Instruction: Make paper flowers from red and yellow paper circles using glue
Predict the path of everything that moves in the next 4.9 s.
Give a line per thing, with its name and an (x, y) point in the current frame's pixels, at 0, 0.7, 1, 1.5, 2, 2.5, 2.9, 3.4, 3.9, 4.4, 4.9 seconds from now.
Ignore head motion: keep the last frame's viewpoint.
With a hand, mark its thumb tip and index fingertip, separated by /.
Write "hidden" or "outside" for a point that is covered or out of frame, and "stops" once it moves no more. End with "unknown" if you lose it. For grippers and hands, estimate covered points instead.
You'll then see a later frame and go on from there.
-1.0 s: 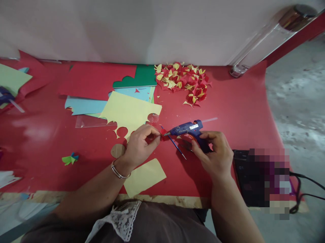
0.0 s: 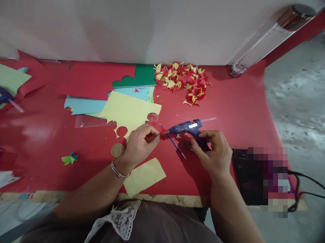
blue hot glue gun: (190, 128) (207, 124) stops
small red paper flower: (163, 134) (137, 116) (148, 122) (150, 123) (153, 125) (162, 131) (164, 131) (163, 131) (163, 131) (161, 129) (178, 91)
tiny yellow paper scrap: hidden (157, 137) (157, 137) (161, 135) (164, 134) (165, 135) (166, 136) (166, 136) (166, 135) (163, 128) hidden
left hand: (157, 135)/(157, 140) (139, 116)/(134, 118) (148, 125)/(145, 124) (148, 127)/(147, 126) (150, 128)/(150, 128) (156, 133)/(158, 135) (158, 133)/(159, 136) (158, 133)/(160, 137) (158, 133)/(159, 137) (156, 130)/(156, 133) (172, 94)/(174, 96)
right hand: (193, 139)/(199, 138) (203, 131)/(214, 131) (181, 137)/(181, 135) (163, 135)/(158, 135) (168, 134)/(166, 136) (167, 135)/(166, 138) (166, 135)/(167, 138) (167, 135)/(167, 138) (167, 134)/(167, 137) (172, 135)/(171, 137) (173, 137)/(169, 139)

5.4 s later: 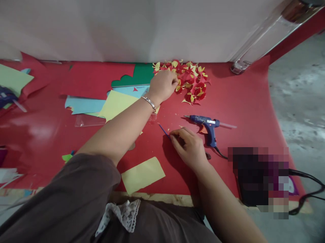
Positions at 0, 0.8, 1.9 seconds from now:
small yellow paper rectangle: (143, 175) (147, 176) (98, 149)
left hand: (175, 84)/(177, 87) (146, 170)/(147, 166) unknown
right hand: (173, 136)/(170, 137) (179, 156)/(178, 156) (179, 155)/(177, 156)

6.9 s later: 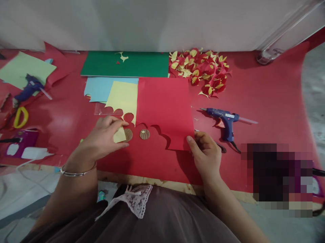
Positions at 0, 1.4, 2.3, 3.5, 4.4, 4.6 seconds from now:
red paper sheet: (166, 111) (167, 110) (164, 109) (152, 107) stops
larger brown cardboard circle: (128, 135) (181, 142) (180, 142) (174, 134) (182, 128) (183, 128)
small black thread snips: (222, 148) hidden hidden (203, 137) (197, 145) (197, 145)
left hand: (128, 140)/(128, 126) (170, 136)/(165, 138) (184, 143)/(179, 138) (180, 132)/(173, 134) (185, 125)/(181, 126) (186, 126)/(179, 128)
right hand: (189, 137)/(190, 138) (187, 138)/(193, 137) (186, 138)/(191, 135) (204, 144)/(202, 140) (199, 147)/(196, 142) (199, 148)/(195, 141)

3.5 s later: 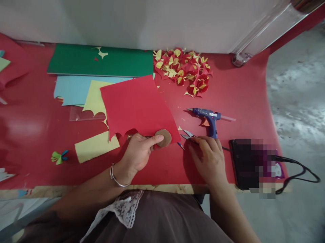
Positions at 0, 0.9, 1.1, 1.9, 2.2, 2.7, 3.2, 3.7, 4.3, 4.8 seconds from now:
red paper sheet: (138, 111) (137, 113) (137, 113) (139, 118) (138, 117) (144, 115) (150, 112) (155, 110) (158, 109) (162, 109)
larger brown cardboard circle: (163, 138) (171, 132) (171, 131) (173, 136) (172, 136) (172, 137) (173, 139) (174, 140) (175, 141) (175, 143)
small black thread snips: (191, 137) (185, 146) (186, 146) (186, 146) (186, 146) (185, 147) (186, 148) (188, 148) (189, 148) (191, 147)
left hand: (168, 136)/(162, 138) (173, 128)/(169, 129) (174, 129)/(167, 131) (178, 134)/(174, 135) (178, 134)/(174, 136) (176, 136)/(172, 138) (177, 137)/(176, 138) (180, 138)/(171, 147) (180, 138)/(161, 136) (184, 140)/(163, 135)
right hand: (192, 144)/(190, 140) (188, 149)/(185, 143) (187, 149)/(183, 142) (188, 149)/(182, 143) (187, 149)/(182, 143) (187, 151)/(181, 145) (188, 150)/(182, 147) (189, 150)/(184, 147) (190, 150)/(186, 146) (194, 151)/(187, 146)

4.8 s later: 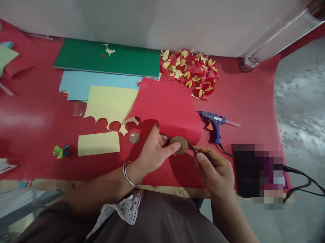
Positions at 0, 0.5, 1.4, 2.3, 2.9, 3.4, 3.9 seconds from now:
red paper sheet: (167, 109) (174, 110) hidden (176, 109) (176, 106) (175, 107) (173, 108)
larger brown cardboard circle: (179, 145) (178, 148) hidden (179, 146) (172, 138) (176, 143) (175, 143)
left hand: (188, 143)/(166, 136) (184, 149)/(170, 122) unknown
right hand: (197, 154)/(190, 149) (198, 156)/(193, 152) (196, 154)/(192, 152) (185, 150)/(186, 150) (190, 149)/(188, 153) (191, 148)/(191, 156) (192, 147)/(193, 158)

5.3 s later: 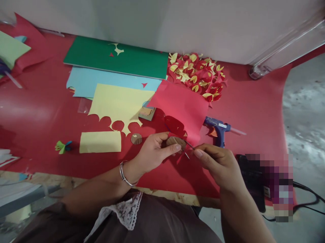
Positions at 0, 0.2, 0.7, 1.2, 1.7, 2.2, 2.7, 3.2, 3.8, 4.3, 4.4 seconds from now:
red paper sheet: (181, 108) (182, 108) (185, 109) (186, 113) (186, 116) (185, 116) (184, 115) (184, 116) (182, 120) stops
larger brown cardboard circle: (176, 144) (175, 143) (174, 142) (176, 145) (177, 149) (177, 149) (176, 149) (172, 148) (172, 150) (160, 152) (161, 148)
small black thread snips: (192, 147) (191, 146) (189, 144) (189, 147) (189, 148) (188, 147) (188, 148) (186, 149) (189, 144) (191, 139) (190, 139)
left hand: (187, 147)/(182, 148) (186, 146)/(182, 147) (182, 145)/(170, 149) (183, 150)/(174, 149) (186, 154)/(171, 155) (185, 155)/(174, 156) (181, 156)/(178, 156) (172, 153)/(170, 154) (172, 156)/(166, 154) (165, 155)/(159, 154) (168, 151)/(157, 153)
right hand: (193, 150)/(192, 159) (192, 149)/(191, 158) (189, 147)/(189, 155) (191, 151)/(190, 157) (190, 152)/(188, 157) (190, 153)/(188, 156) (190, 153)/(188, 157) (187, 153)/(187, 158) (190, 148)/(188, 152) (188, 143)/(190, 147) (188, 143)/(191, 147)

